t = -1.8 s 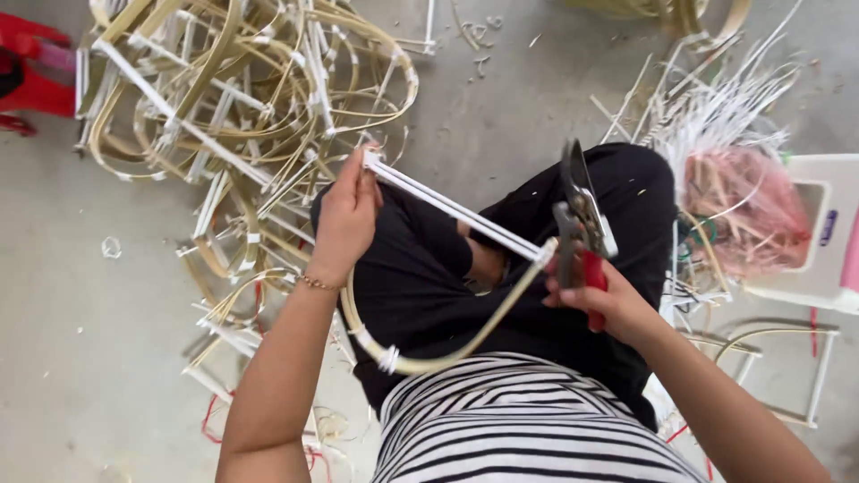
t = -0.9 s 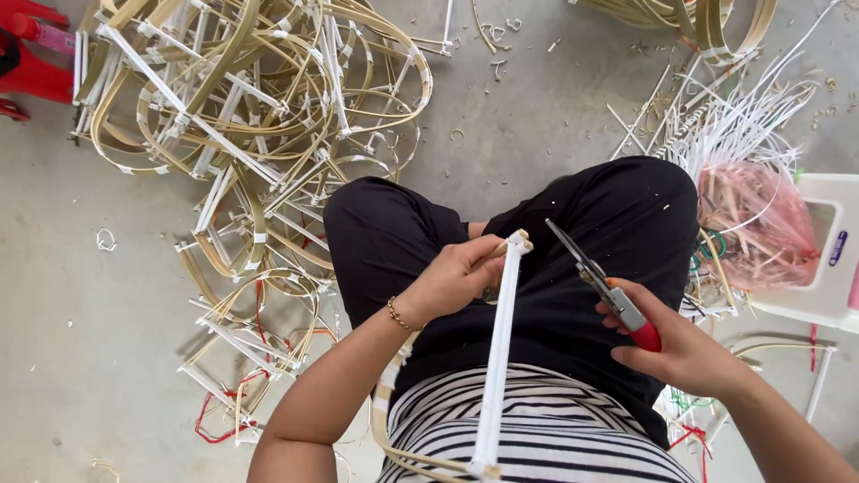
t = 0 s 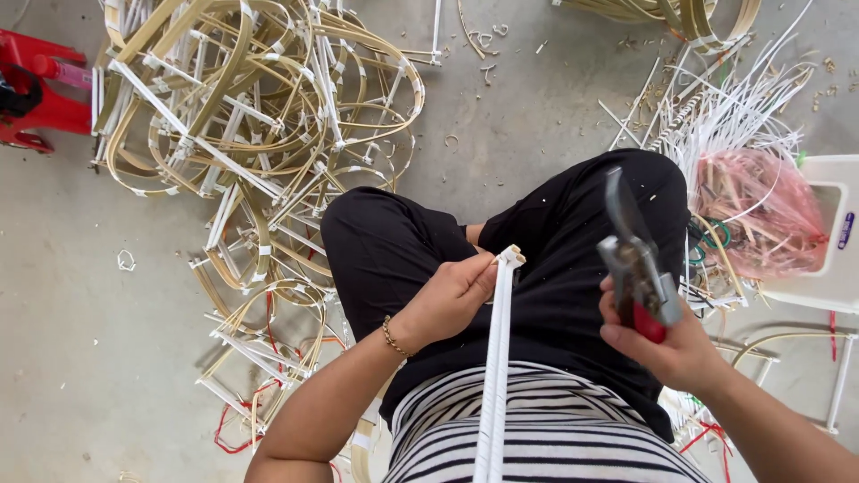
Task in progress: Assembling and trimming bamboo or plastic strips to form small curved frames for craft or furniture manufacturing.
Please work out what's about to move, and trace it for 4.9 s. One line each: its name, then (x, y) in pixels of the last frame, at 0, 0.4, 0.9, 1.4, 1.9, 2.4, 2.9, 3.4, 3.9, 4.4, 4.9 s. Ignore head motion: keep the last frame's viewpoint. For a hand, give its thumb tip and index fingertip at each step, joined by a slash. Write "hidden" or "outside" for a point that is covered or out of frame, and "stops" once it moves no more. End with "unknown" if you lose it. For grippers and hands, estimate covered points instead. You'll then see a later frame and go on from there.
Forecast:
curved bamboo frame with white crossbars: (476, 382) (501, 389) (498, 398) (475, 383) (495, 397) (476, 357) (437, 305) (459, 353) (407, 299) (434, 211) (525, 115)
red-handled pruning shears: (635, 268) (553, 312) (597, 304) (606, 310) (607, 312) (581, 289) (585, 268) (604, 269) (627, 261) (594, 324) (586, 323)
left hand: (502, 269)/(495, 286) (511, 273)/(501, 289) (536, 276)/(524, 303) (548, 283)/(550, 310) (549, 283)/(545, 309) (530, 265)/(532, 287) (519, 230)/(527, 257) (528, 252)/(538, 267) (483, 205)/(504, 215) (409, 96)/(413, 79) (433, 141)/(392, 97)
right hand: (591, 344)/(585, 299) (578, 356)/(565, 307) (608, 370)/(592, 278) (622, 375)/(603, 281) (621, 371)/(603, 284) (595, 326)/(588, 289) (591, 320)/(580, 303) (616, 308)/(628, 274) (652, 292)/(675, 283) (622, 365)/(619, 338) (597, 185)/(586, 181)

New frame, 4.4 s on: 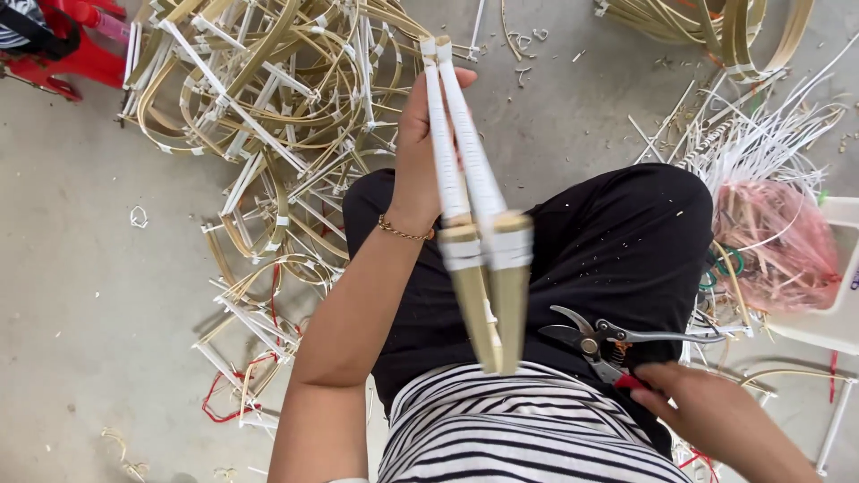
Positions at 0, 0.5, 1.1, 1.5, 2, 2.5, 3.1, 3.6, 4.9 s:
curved bamboo frame with white crossbars: (472, 215) (576, 132) (528, 183) (539, 191) (512, 121) (491, 134) (508, 197) (523, 235) (527, 225)
short white tie: hidden (512, 236) (532, 253) (561, 244) (588, 213) (606, 194) hidden hidden hidden
left hand: (467, 98)/(473, 82) (481, 146)/(450, 98) (546, 206)/(561, 208) (552, 203)/(568, 202) (583, 225)/(584, 212) (563, 232)/(568, 218) (506, 243)/(512, 218) (501, 226)/(499, 222) (465, 193)/(460, 210)
right hand: (632, 393)/(630, 365) (638, 210)/(627, 205) (535, 265)/(537, 238) (572, 242)/(572, 224) (586, 217)/(587, 200) (642, 190)/(649, 174) (568, 230)/(557, 220) (557, 247)/(541, 246) (793, 202)/(765, 200)

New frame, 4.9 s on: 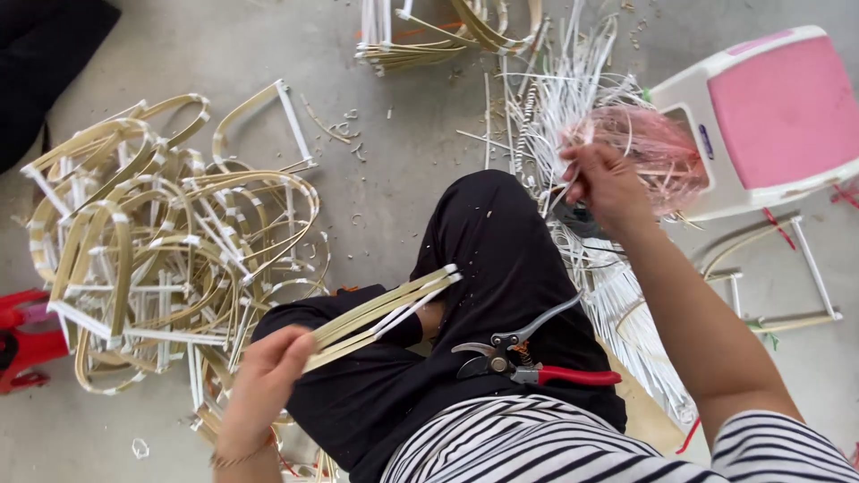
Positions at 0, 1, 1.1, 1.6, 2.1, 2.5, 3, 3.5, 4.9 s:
curved bamboo frame with white crossbars: (380, 318) (374, 345) (358, 355) (360, 341) (361, 336) (360, 335) (359, 351) (383, 342) (378, 339)
long white plastic strip: hidden (350, 282) (380, 278) (387, 258) (425, 385) (424, 380) (397, 310) (378, 248) (346, 314)
left hand: (303, 336)/(313, 347) (330, 340)/(341, 331) (332, 345)/(338, 328) (300, 325)/(314, 302) (349, 352)/(354, 330) (344, 350)/(345, 323) (347, 358)/(341, 336) (354, 362)/(348, 342) (359, 353)/(362, 337)
right hand: (579, 156)/(562, 164) (377, 287)/(355, 256) (350, 334)/(333, 319) (358, 285)/(353, 279) (359, 346)/(360, 359) (360, 341)/(358, 352) (348, 326)/(362, 319) (384, 289)/(401, 293) (371, 384)/(352, 393)

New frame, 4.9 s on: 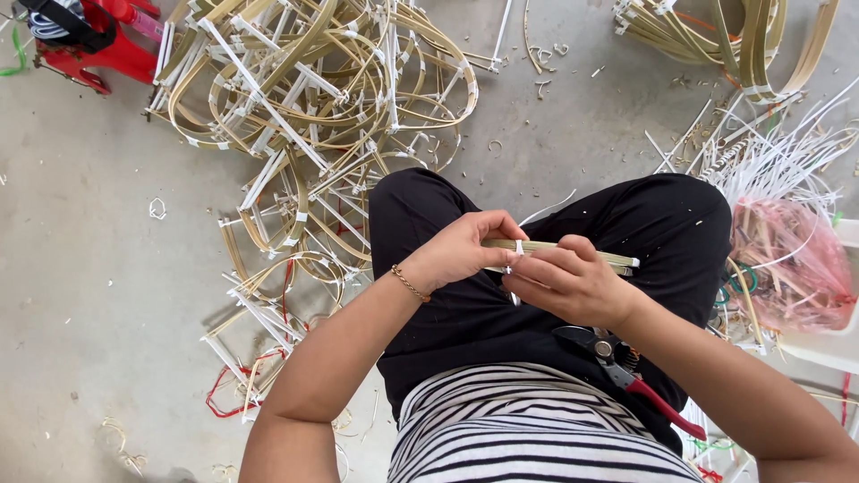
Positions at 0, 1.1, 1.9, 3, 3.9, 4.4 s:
curved bamboo frame with white crossbars: (550, 255) (548, 264) (529, 267) (558, 275) stops
long white plastic strip: (537, 215) (502, 217) (581, 231) (491, 185) (549, 232) (548, 352)
left hand: (515, 256)/(522, 245) (522, 277)/(523, 247) (517, 265)/(517, 272) (523, 288)/(523, 268) (520, 277)/(528, 260) (519, 282)/(524, 263)
right hand: (518, 287)/(506, 283) (516, 210)/(525, 233) (543, 264)/(540, 272) (526, 215)/(534, 226) (563, 292)/(555, 287) (538, 285)/(536, 276)

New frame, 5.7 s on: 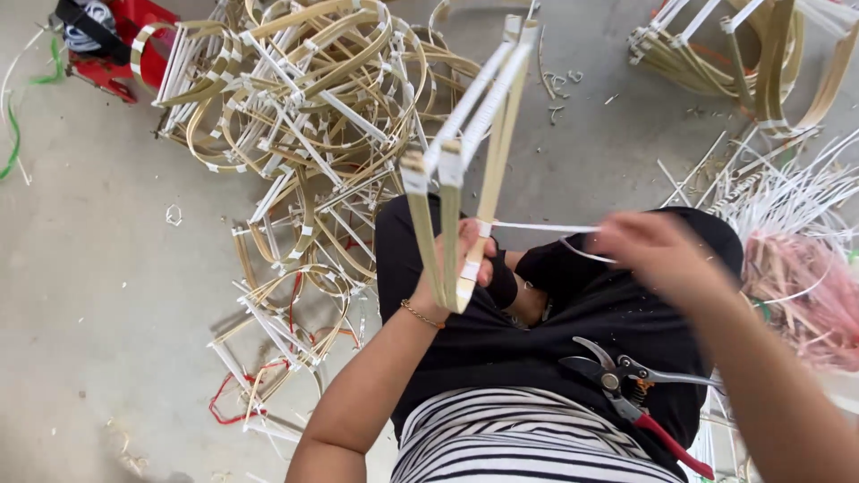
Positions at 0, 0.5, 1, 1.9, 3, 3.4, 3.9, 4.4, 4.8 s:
curved bamboo frame with white crossbars: (472, 168) (495, 182) (577, 244) (581, 242) (598, 243) (566, 217) (541, 221) (524, 205) (554, 215)
long white plastic strip: (570, 232) (653, 182) (700, 254) (711, 237) (715, 312) (696, 281) (698, 297) (657, 290) (656, 268)
left hand: (473, 224)/(488, 232) (481, 244)/(496, 250) (513, 263)/(531, 273) (516, 263)/(532, 277) (526, 261)/(542, 272) (527, 258)/(546, 264) (528, 267)/(544, 265) (531, 253)/(549, 267) (529, 259)/(554, 266)
right hand: (612, 239)/(605, 251) (690, 257)/(684, 248) (548, 254)/(553, 243) (540, 263)/(542, 247) (544, 266)/(548, 260) (546, 274)/(542, 255) (565, 255)/(567, 244) stops

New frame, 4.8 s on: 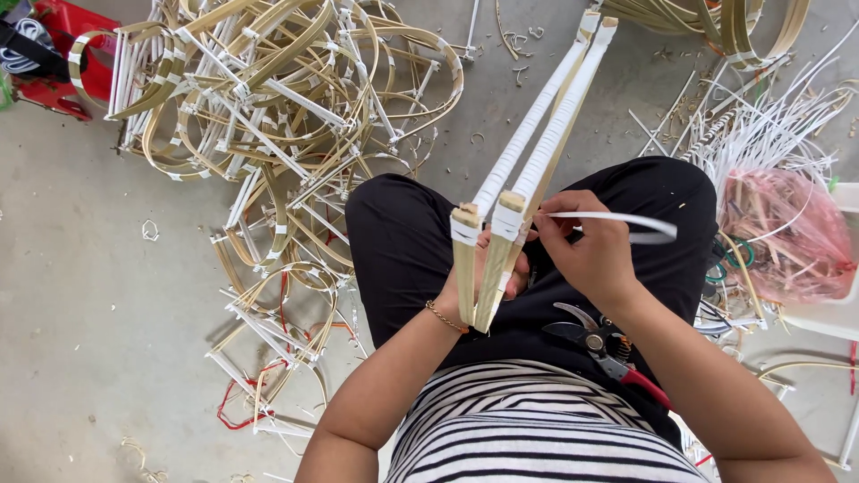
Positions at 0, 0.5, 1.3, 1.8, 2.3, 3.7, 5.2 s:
curved bamboo frame with white crossbars: (523, 181) (522, 188) (523, 208) (490, 181) (441, 165) (476, 85) (491, 134)
long white plastic strip: (631, 223) (576, 196) (577, 202) (624, 199) (529, 341) (609, 175) (681, 278)
green-handled scissors: (733, 259) (733, 259) (733, 259) (733, 259) (733, 259) (733, 259) (697, 374)
left hand: (503, 231)/(530, 235) (519, 240)/(532, 240) (503, 246)/(528, 257) (492, 226)/(505, 233) (486, 220)/(505, 223) (520, 176)/(527, 189) (602, 219)/(612, 212)
right hand: (536, 222)/(544, 209) (540, 223)/(546, 211) (531, 241)/(520, 243) (512, 254)/(525, 224) (531, 343)/(533, 340) (708, 284)/(705, 282) (653, 369)/(638, 338)

